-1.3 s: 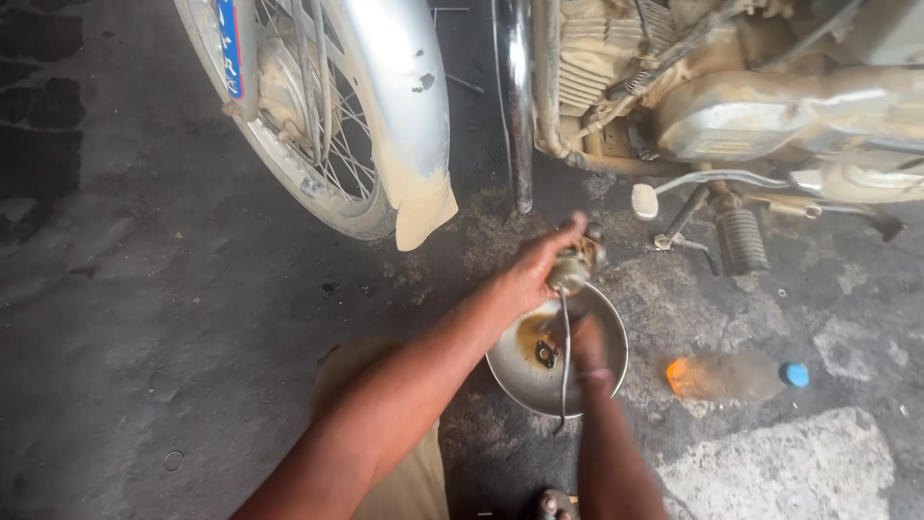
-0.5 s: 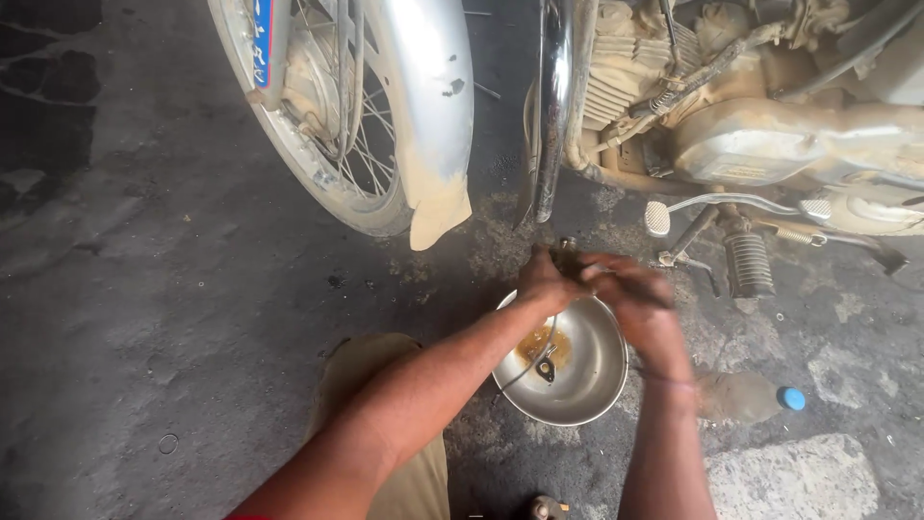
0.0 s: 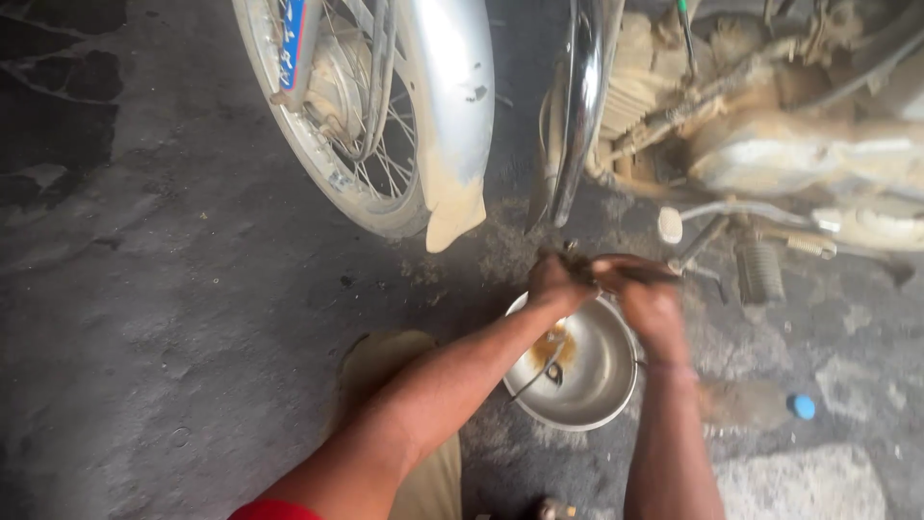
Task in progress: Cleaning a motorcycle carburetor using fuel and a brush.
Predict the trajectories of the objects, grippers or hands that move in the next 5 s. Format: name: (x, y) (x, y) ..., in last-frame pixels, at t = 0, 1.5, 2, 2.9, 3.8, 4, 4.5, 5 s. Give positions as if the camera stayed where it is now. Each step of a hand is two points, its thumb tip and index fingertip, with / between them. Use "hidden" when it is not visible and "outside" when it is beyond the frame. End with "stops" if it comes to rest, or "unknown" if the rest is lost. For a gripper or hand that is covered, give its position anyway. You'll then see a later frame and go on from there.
metal carburetor with hose: (575, 269) (593, 277) (587, 257) (588, 275) (605, 285) (601, 288) (600, 273) (610, 256)
dark-handled cleaning brush: (632, 273) (647, 265) (659, 271) (655, 254) (674, 255) (662, 258) (684, 254) (695, 248)
left hand: (595, 285)/(554, 256) (610, 308)/(579, 275) (615, 278)/(574, 242) (584, 233)/(586, 251) (596, 232)/(592, 270) (602, 234)/(602, 268) (592, 228)/(590, 258) (598, 213)/(600, 239)
right hand: (604, 268)/(595, 259) (619, 259)/(620, 261) (649, 262)/(650, 261) (616, 247)/(616, 245) (654, 225)/(644, 239) (641, 237)/(633, 254) (663, 231)/(651, 246) (678, 214)/(673, 229)

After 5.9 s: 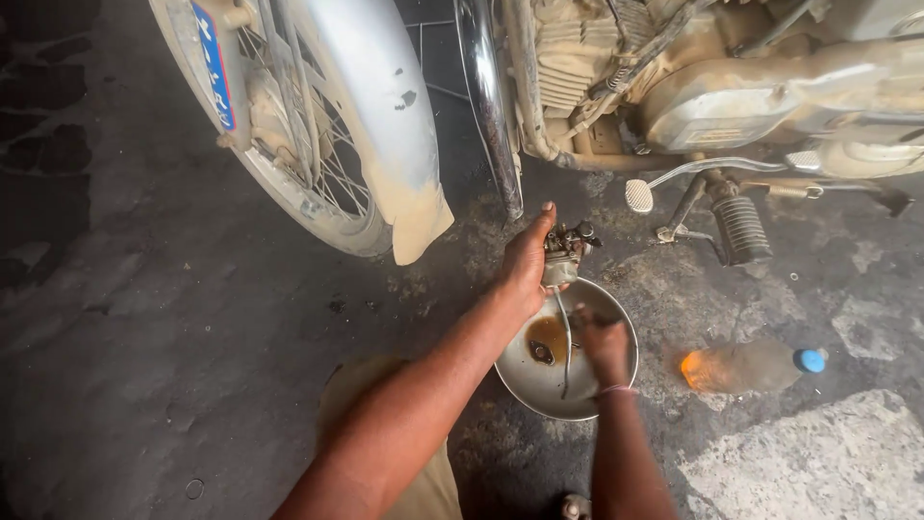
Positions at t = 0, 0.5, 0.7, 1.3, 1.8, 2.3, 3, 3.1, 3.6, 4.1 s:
metal carburetor with hose: (566, 253) (558, 244) (563, 253) (569, 245) (572, 240) (571, 244) (575, 235) (580, 236) (563, 245) (571, 231)
dark-handled cleaning brush: (589, 322) (640, 299) (631, 263) (625, 241) (626, 238) (630, 243) (642, 242) (655, 243) (662, 276) (566, 345)
left hand: (543, 208)/(555, 223) (544, 213)/(550, 225) (545, 216)/(559, 231) (556, 223)/(570, 236) (554, 217)/(570, 233) (558, 220)/(572, 235) (560, 219)/(570, 231) (559, 221)/(567, 232) (554, 228)/(560, 237) (595, 246)/(572, 222)
right hand: (578, 307)/(579, 321) (618, 290)/(607, 296) (624, 227)/(616, 239) (598, 220)/(606, 237) (595, 214)/(598, 232) (607, 216)/(619, 238) (607, 221)/(610, 232) (630, 212)/(634, 226) (639, 239)/(630, 254) (554, 338)/(553, 340)

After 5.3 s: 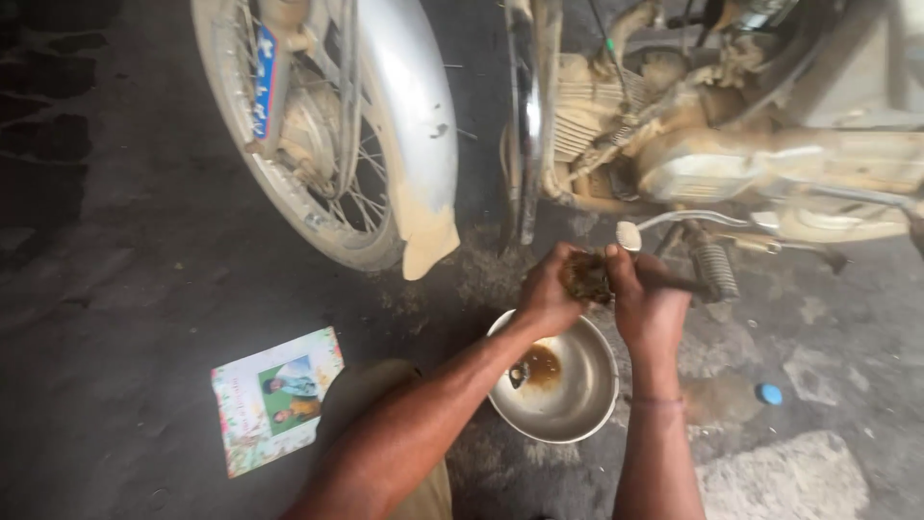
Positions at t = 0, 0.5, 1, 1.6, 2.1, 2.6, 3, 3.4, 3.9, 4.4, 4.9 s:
metal carburetor with hose: (585, 277) (589, 305) (571, 282) (590, 304) (622, 291) (580, 262) (570, 276) (554, 299) (551, 287) (565, 290) (567, 292)
dark-handled cleaning brush: (644, 279) (640, 277) (600, 337) (637, 351) (676, 332) (633, 334) (545, 373) (623, 296) (624, 289) (639, 274) (646, 269)
left hand: (584, 308)/(576, 261) (578, 325)/(589, 273) (579, 305)/(560, 262) (561, 292)/(583, 299) (617, 325)/(601, 268) (594, 257)/(590, 258) (560, 249)/(573, 264) (566, 254)/(574, 272) (561, 244)/(570, 265) (563, 244)/(581, 266) (565, 254)/(580, 263)
right hand: (614, 255)/(618, 270) (610, 261)/(610, 264) (588, 328)/(590, 335) (613, 322)/(600, 318) (686, 297)/(653, 278) (635, 313)/(613, 325) (548, 358)/(544, 369) (591, 269)/(583, 282) (591, 252)/(581, 257) (610, 232)/(597, 244) (621, 229)/(612, 239)

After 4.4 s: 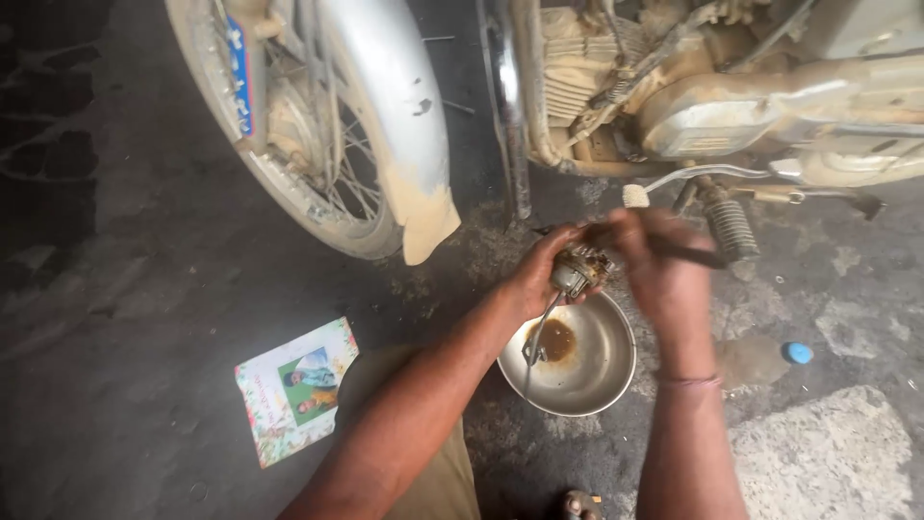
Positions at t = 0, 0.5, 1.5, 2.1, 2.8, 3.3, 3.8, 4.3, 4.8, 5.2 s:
metal carburetor with hose: (580, 267) (583, 269) (587, 259) (576, 243) (568, 230) (572, 233) (582, 236) (586, 247) (576, 240) (573, 246)
dark-handled cleaning brush: (658, 247) (667, 241) (655, 243) (583, 331) (667, 250) (660, 243) (672, 236) (667, 236) (650, 252) (654, 254)
left hand: (575, 219)/(597, 241) (578, 229)/(596, 237) (585, 222)/(598, 233) (565, 218)/(577, 224) (581, 251)/(582, 212) (582, 251)/(581, 211) (588, 254)/(590, 210) (581, 247)/(588, 232) (571, 235)/(575, 236) (572, 235)/(574, 233)
right hand: (624, 204)/(611, 217) (636, 199)/(627, 210) (631, 203)/(622, 213) (573, 314)/(580, 327) (651, 219)/(635, 244) (643, 210)/(642, 238) (649, 201)/(639, 224) (637, 208)/(634, 239) (620, 236)/(631, 220) (621, 238)/(624, 227)

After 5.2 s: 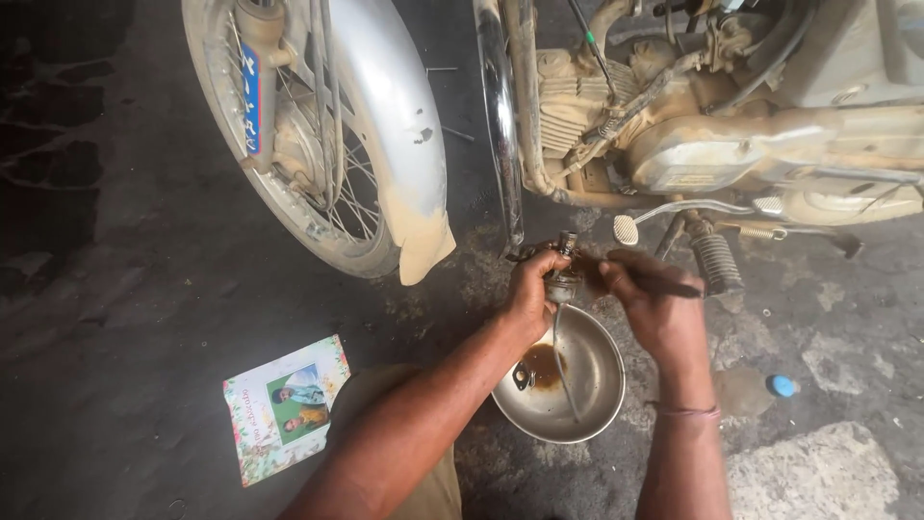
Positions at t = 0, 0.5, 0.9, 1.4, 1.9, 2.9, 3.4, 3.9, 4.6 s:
metal carburetor with hose: (563, 270) (567, 275) (560, 289) (568, 282) (582, 279) (584, 269) (584, 260) (573, 257) (559, 262)
dark-handled cleaning brush: (640, 280) (659, 288) (638, 285) (574, 365) (671, 289) (656, 263) (654, 258) (659, 262) (607, 311)
left hand: (562, 260)/(565, 258) (557, 243)/(575, 260) (560, 253)/(572, 268) (553, 235)/(581, 266) (605, 311)/(597, 296) (615, 302)/(599, 281) (611, 299)/(595, 275) (599, 283)/(585, 252) (573, 280)/(559, 246)
right hand: (608, 264)/(611, 253) (621, 273)/(624, 257) (608, 283)/(607, 276) (557, 352)/(560, 357) (635, 263)/(627, 286) (609, 246)/(623, 274) (604, 250)/(615, 271) (612, 241)/(613, 259) (606, 316)/(594, 274)

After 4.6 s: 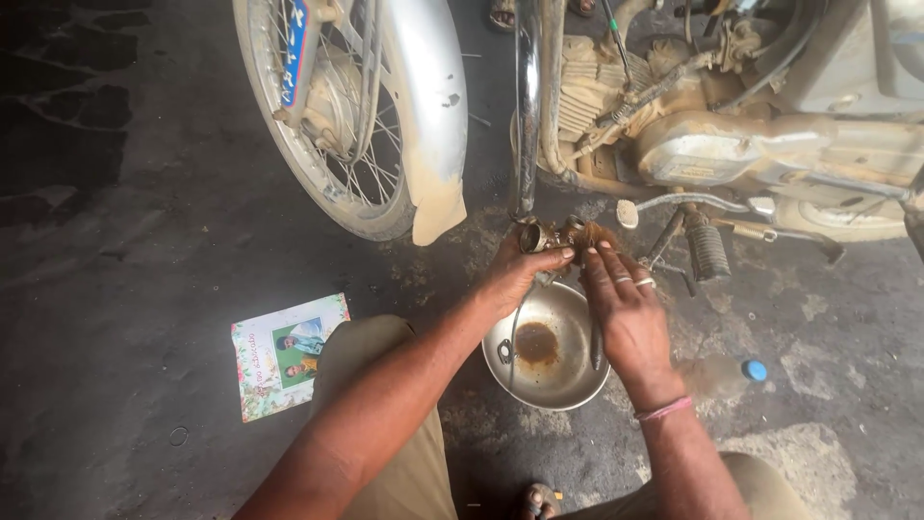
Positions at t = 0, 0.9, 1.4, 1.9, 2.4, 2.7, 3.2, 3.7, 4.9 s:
metal carburetor with hose: (557, 241) (581, 269) (574, 266) (560, 272) (563, 252) (554, 260) (563, 273) (566, 275) (555, 285)
dark-handled cleaning brush: (596, 289) (639, 283) (624, 284) (621, 307) (542, 349) (545, 357) (642, 260) (646, 271) (529, 357)
left hand: (568, 257)/(558, 229) (597, 280)/(580, 255) (589, 281)/(566, 248) (580, 285)/(559, 251) (556, 246)/(556, 242) (548, 242)/(554, 250) (568, 257)/(567, 265) (558, 243)/(569, 270) (548, 242)/(545, 257)
right hand: (595, 294)/(588, 253) (610, 269)/(620, 249) (599, 290)/(599, 275) (598, 297)/(607, 283) (527, 344)/(534, 343) (536, 349)/(535, 354) (625, 240)/(624, 253) (628, 247)/(624, 271) (649, 375)/(679, 356)

